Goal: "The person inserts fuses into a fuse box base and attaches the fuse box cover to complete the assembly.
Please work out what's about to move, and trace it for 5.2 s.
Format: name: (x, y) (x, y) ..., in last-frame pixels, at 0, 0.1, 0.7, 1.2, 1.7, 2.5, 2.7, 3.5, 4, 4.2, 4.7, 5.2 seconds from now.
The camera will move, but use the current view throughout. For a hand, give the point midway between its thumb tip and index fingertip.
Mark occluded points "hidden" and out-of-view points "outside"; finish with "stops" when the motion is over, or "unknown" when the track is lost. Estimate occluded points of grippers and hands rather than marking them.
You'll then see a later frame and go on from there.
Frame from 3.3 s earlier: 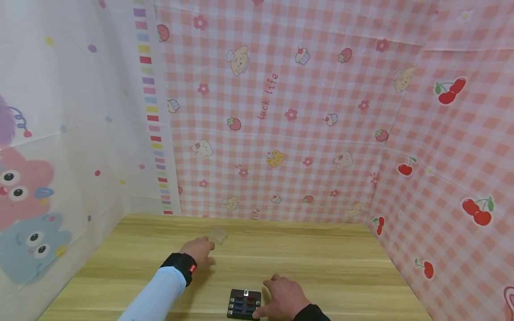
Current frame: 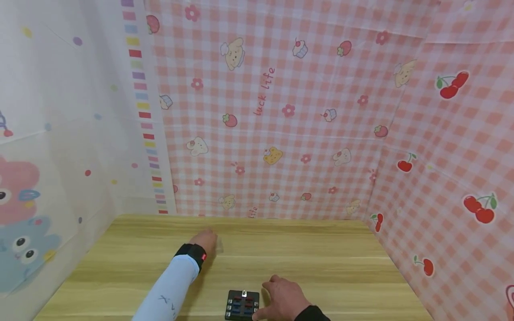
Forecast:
clear plastic fuse box cover: (218, 243) (218, 243) (219, 246) (221, 249) (223, 253) (234, 265) (236, 266) (240, 281) (242, 292) (245, 299) (246, 304) (248, 306)
left hand: (214, 243) (213, 244) (216, 245) (220, 246) (222, 248) (234, 261) (236, 263) (241, 277) (242, 289) (243, 294) (244, 302) (243, 306)
right hand: (257, 296) (257, 296) (256, 297) (256, 297) (255, 298) (255, 301) (255, 302) stops

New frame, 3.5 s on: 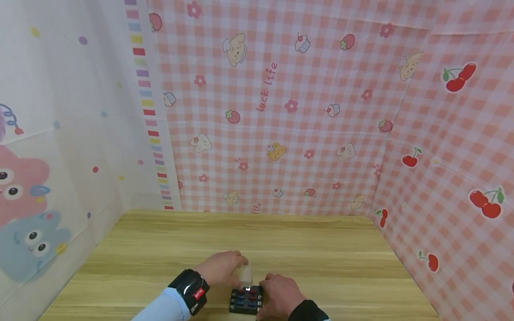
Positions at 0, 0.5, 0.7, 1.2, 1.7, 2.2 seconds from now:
clear plastic fuse box cover: (243, 275) (246, 286) (248, 292) (250, 297) stops
left hand: (244, 271) (246, 283) (247, 288) (248, 295) (246, 299) (245, 300)

